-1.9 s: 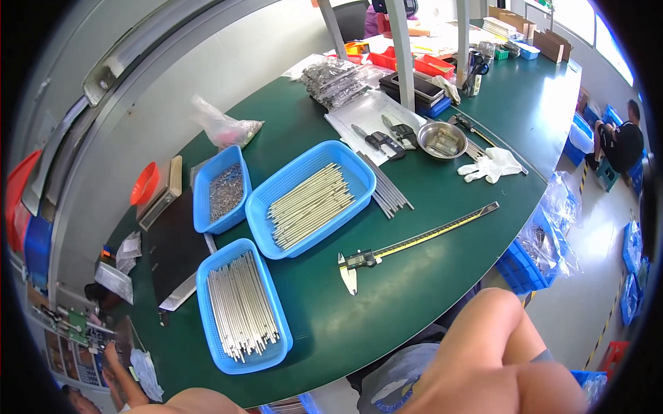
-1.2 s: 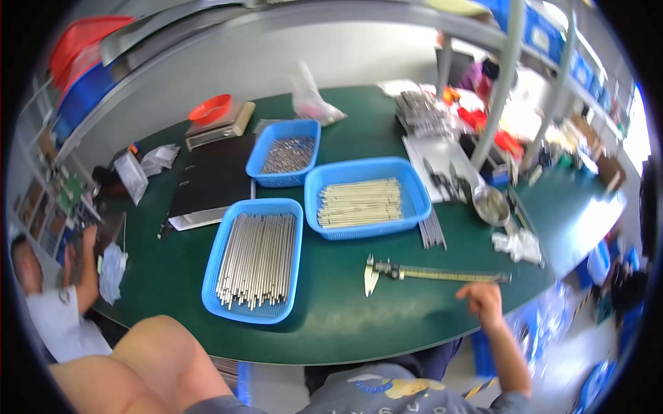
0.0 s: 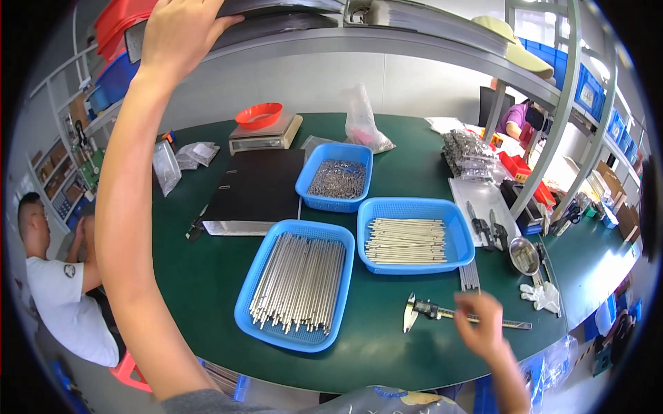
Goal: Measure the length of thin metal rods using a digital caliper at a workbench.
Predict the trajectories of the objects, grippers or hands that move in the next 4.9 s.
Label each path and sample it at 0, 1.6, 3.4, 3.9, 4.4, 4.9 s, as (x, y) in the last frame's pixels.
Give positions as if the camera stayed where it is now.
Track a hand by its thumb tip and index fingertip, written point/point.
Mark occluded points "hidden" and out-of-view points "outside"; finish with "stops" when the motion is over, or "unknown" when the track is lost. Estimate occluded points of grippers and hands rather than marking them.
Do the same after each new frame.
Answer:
lever-arch binder of sleeved drawings: (236, 17) (312, 289) (323, 305) (323, 304) stops
left hand: (226, 27)/(216, 3) (115, 299)/(122, 285) (362, 358)/(355, 337) (363, 358)/(355, 341) (358, 358)/(353, 343) (352, 356)/(352, 343)
right hand: (455, 316)/(456, 302) (423, 344)/(416, 316) (457, 368)/(462, 338) (452, 370)/(455, 339) (455, 370)/(449, 344) (452, 367)/(442, 342)

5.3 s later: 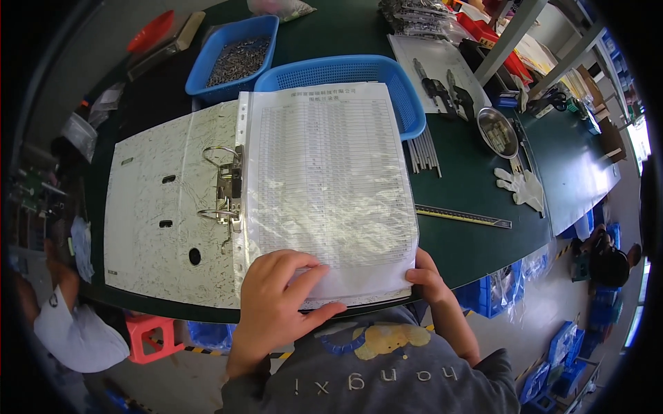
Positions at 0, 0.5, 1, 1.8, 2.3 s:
left hand: (329, 295)/(317, 270) (339, 301)/(326, 267) (340, 298)/(328, 267) (327, 285)/(315, 269) (264, 304)/(246, 266)
right hand: (407, 276)/(383, 244) (405, 279)/(386, 246) (405, 280)/(386, 249) (429, 269)/(389, 247) (425, 270)/(394, 242)

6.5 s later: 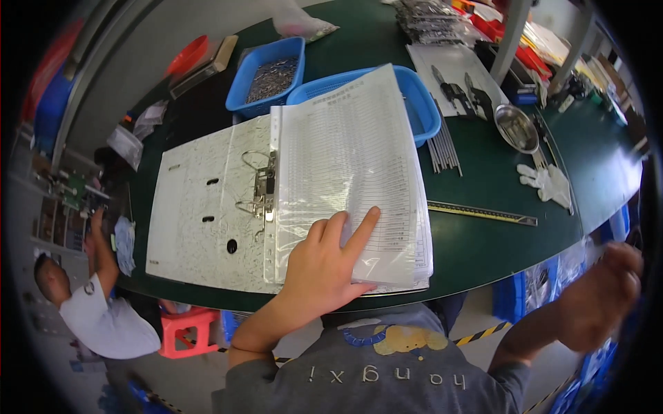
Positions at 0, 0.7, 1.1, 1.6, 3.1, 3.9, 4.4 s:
lever-arch binder of sleeved drawings: (280, 197) (288, 201) (295, 202) (292, 202) (294, 204) stops
left hand: (366, 283)/(372, 209) (202, 273)/(198, 253) (311, 290)/(291, 253) (339, 266)/(333, 226) (352, 290)/(326, 254) (201, 253)/(169, 246) (191, 259)/(159, 258)

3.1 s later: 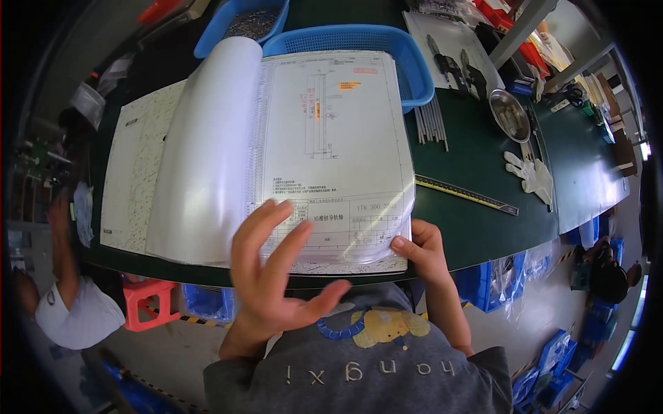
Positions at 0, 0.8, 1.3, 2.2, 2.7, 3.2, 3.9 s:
left hand: (317, 272)/(288, 231) (148, 224)/(115, 216) (138, 232)/(106, 231) (349, 252)/(337, 199) (342, 268)/(353, 244) (349, 273)/(353, 246) (269, 340)/(267, 335)
right hand: (393, 242)/(383, 232) outside outside outside/(357, 411) (480, 207)/(455, 231) (421, 221)/(405, 238) (425, 245)/(419, 260)

